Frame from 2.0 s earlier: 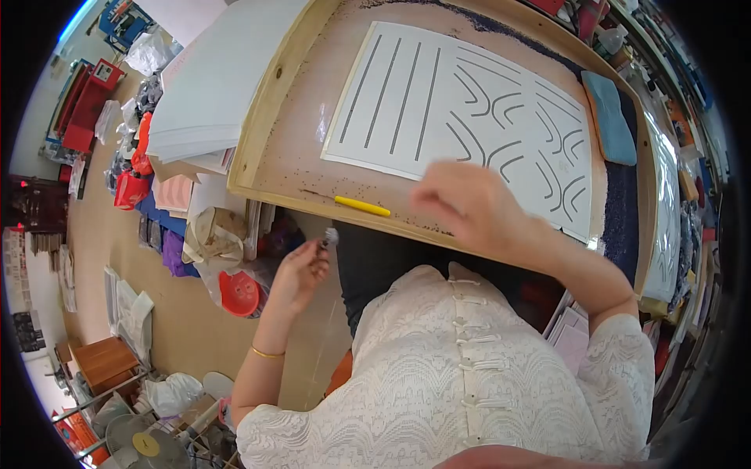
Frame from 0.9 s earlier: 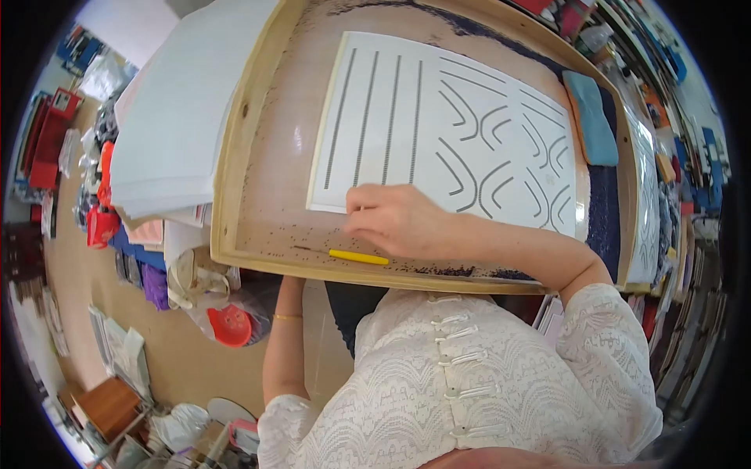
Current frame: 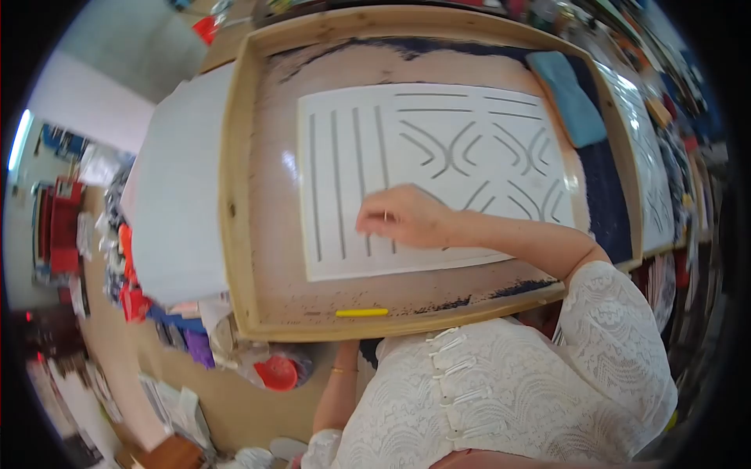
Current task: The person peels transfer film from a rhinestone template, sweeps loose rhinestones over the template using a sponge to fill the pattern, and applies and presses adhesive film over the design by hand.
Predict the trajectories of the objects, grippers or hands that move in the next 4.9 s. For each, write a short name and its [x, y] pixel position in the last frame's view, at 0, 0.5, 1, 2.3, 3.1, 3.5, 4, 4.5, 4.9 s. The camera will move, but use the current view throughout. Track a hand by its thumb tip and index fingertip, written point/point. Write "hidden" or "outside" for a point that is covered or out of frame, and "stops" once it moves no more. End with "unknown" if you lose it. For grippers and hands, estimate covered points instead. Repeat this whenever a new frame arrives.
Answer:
clear adhesive transfer film: [178, 193] [178, 193] [178, 193] [178, 193] [175, 189] [185, 200] [203, 211] [205, 221] [204, 221]
white backing sheet: [178, 193] [178, 193] [178, 193] [178, 193] [175, 189] [185, 200] [203, 211] [205, 221] [204, 221]
left hand: [334, 287]/[344, 278] [333, 289]/[345, 279] [309, 307]/[318, 295] [200, 291]/[200, 262] [174, 271]/[171, 272] [229, 263]/[229, 240] [289, 263]/[293, 250] [301, 282]/[308, 246] [320, 300]/[294, 263]
right hand: [362, 228]/[359, 227] [252, 170]/[247, 165] [260, 264]/[245, 225] [483, 278]/[467, 278] [465, 263]/[450, 258] [364, 253]/[350, 241] [303, 240]/[311, 247] [321, 258]/[316, 265] [318, 281]/[311, 288]

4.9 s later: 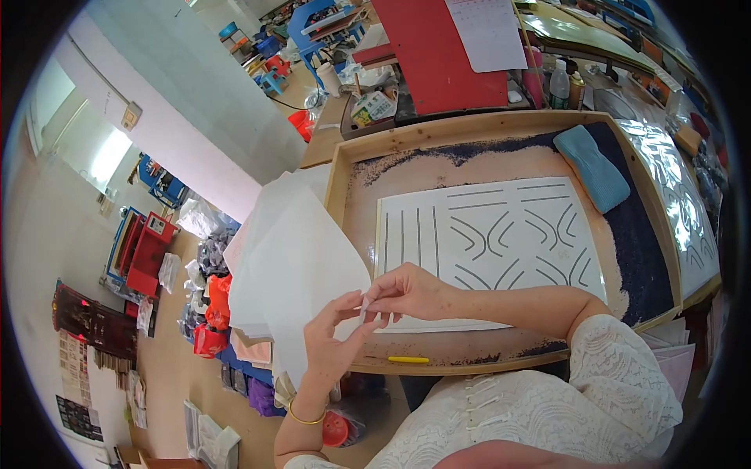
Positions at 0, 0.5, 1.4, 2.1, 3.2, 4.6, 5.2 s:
clear adhesive transfer film: [303, 276] [297, 280] [331, 261] [352, 219] [492, 132] [490, 234] [510, 260]
white backing sheet: [303, 276] [285, 280] [306, 262] [261, 268] [296, 207] [317, 255] [318, 248]
left hand: [371, 324]/[359, 296] [275, 291]/[278, 289] [354, 267]/[307, 223] [196, 253]/[193, 229] [174, 269]/[187, 277] [284, 238]/[256, 220] [362, 265]/[350, 222]
right hand: [371, 309]/[366, 313] [378, 277]/[382, 285] [369, 268]/[365, 287] [438, 145]/[422, 142] [635, 86]/[637, 89] [610, 149]/[588, 67] [624, 226]/[626, 149]

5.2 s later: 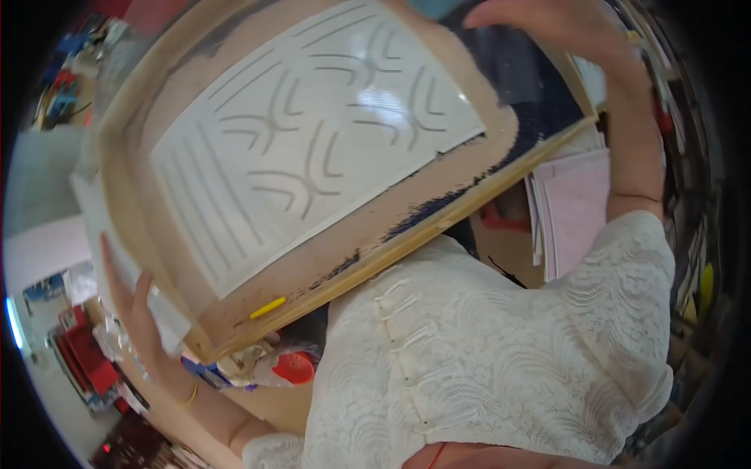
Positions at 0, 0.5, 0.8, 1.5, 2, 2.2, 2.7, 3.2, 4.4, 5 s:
clear adhesive transfer film: [311, 129] [337, 130] [336, 138] [302, 163] [297, 150] [294, 125] [302, 123] [279, 141] [307, 133] [283, 142]
white backing sheet: [123, 264] [129, 258] [135, 256] [150, 253] [150, 238] [141, 233] [139, 242] [145, 246] stops
left hand: [142, 270]/[106, 236] [145, 285]/[102, 241] [151, 271]/[108, 229] [161, 252]/[125, 210] [180, 241]/[148, 196] [181, 248]/[154, 198] [190, 228]/[174, 191] [187, 223]/[164, 203] [338, 240]/[338, 185] [318, 248]/[322, 205]
right hand: [473, 15]/outside [442, 79]/outside [443, 81]/[420, 3] [435, 85]/[400, 11] [420, 78]/[395, 27] [420, 64]/[392, 26] [413, 59]/[403, 37] [413, 49]/[399, 34] [410, 200]/[365, 166] [248, 120]/[223, 100]

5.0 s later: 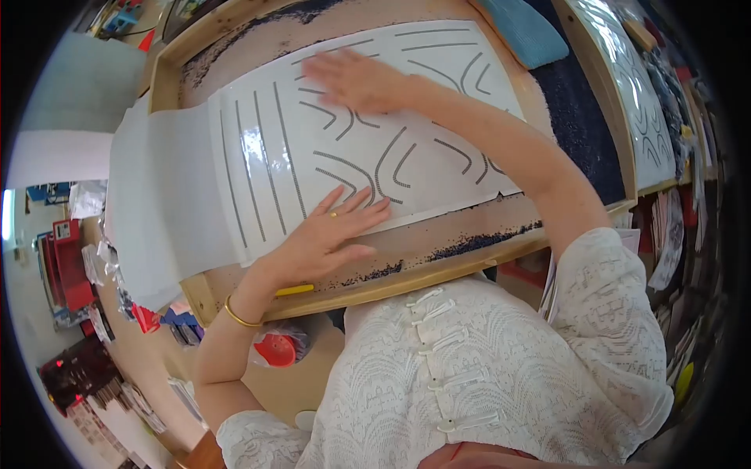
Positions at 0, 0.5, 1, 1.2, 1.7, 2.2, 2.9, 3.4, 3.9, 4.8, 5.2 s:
clear adhesive transfer film: [364, 135] [366, 144] [365, 146] [360, 145] [357, 139] [342, 93] [170, 123] [268, 140] [365, 139] [365, 137] [366, 130]
white backing sheet: [182, 193] [175, 199] [180, 197] [186, 197] [179, 193] [270, 113] [137, 131] [262, 146] [367, 138] [360, 134] [360, 124]
left hand: [370, 249]/[386, 209] [224, 158]/[205, 133] [218, 160]/[222, 134] [219, 159]/[216, 136] [212, 152]/[195, 100] unknown
right hand: [329, 99]/[309, 70] [408, 264]/[373, 238] [419, 115]/[394, 85] [417, 120]/[397, 90] [418, 120]/[398, 89] [412, 47]/[393, 19] [356, 50]/[349, 64] [419, 25]/[408, 8] [484, 71]/[492, 38] [488, 46]/[488, 33] [481, 51]/[481, 45]

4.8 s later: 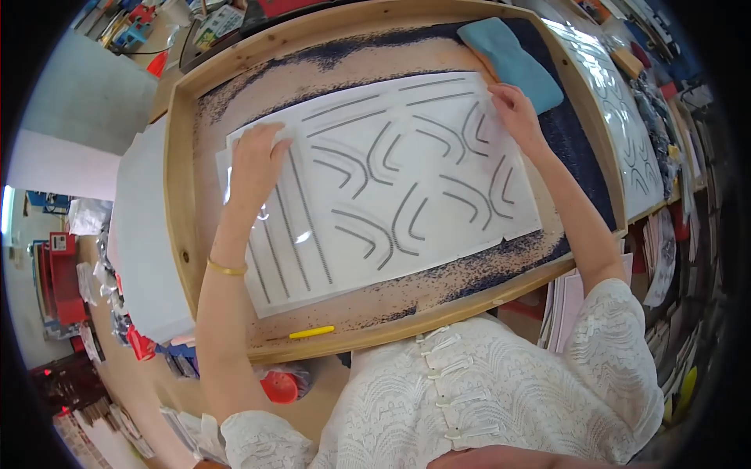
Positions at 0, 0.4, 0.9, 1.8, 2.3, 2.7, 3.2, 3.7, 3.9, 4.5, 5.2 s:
clear adhesive transfer film: [381, 188] [381, 179] [378, 181] [371, 181] [366, 182] [366, 183] [367, 183] [387, 180] [403, 181] [411, 180] [522, 165]
white backing sheet: [381, 188] [381, 179] [378, 181] [371, 181] [366, 182] [366, 183] [367, 183] [387, 180] [403, 181] [411, 180] [522, 165]
left hand: [288, 142]/[281, 126] [317, 114]/[307, 96] [315, 120]/[313, 109] [311, 112]/[309, 108] [305, 110]/[306, 98] [306, 110]/[306, 98] [304, 111]/[305, 98] [298, 119]/[317, 107] [295, 120]/[319, 107] [303, 116]/[326, 105] [297, 104]/[308, 87]
right hand: [492, 98]/[491, 85] [486, 104]/[485, 97] [487, 105]/[492, 96] [408, 67]/[400, 61] [333, 109]/[332, 109] [337, 109]/[335, 109] [337, 108]/[334, 108] [416, 161]/[400, 130] [489, 136]/[482, 112] [509, 140]/[505, 132] [576, 112]/[564, 71]

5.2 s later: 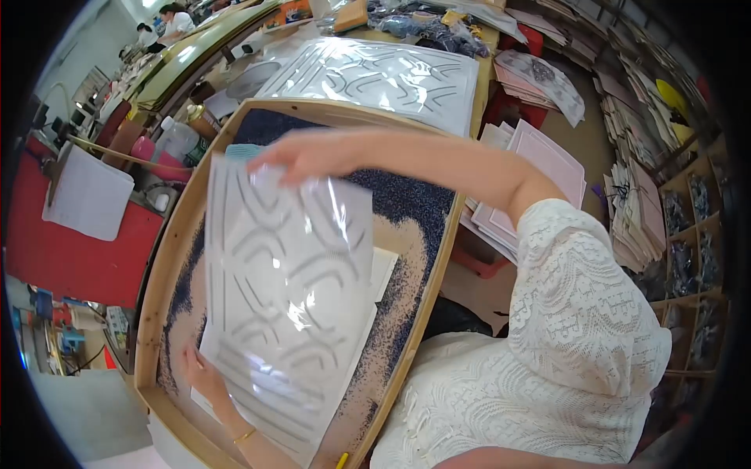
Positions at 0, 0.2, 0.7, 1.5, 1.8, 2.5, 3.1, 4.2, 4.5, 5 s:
blue and orange sponge: [243, 152] [243, 152] [243, 152] [243, 152] [243, 152] [277, 156] [296, 234] outside outside outside
clear adhesive transfer film: [287, 293] [304, 151] [373, 77] [365, 69] [358, 92] stops
white backing sheet: [287, 293] [304, 151] [373, 77] [365, 69] [358, 92] stops
left hand: [196, 353]/[189, 340] [188, 383]/[181, 371] [208, 412]/[203, 402] [224, 419]/[220, 408] [234, 435]/[228, 423] outside outside outside stops
right hand: [289, 185]/[254, 169] [365, 49]/[344, 31] [456, 77]/[463, 65] [409, 110]/[401, 104] [396, 97]/[396, 97] [279, 143]/[273, 139] [307, 198]/[303, 185] [300, 465]/[287, 467] [310, 468]/outside [280, 436]/[268, 433]

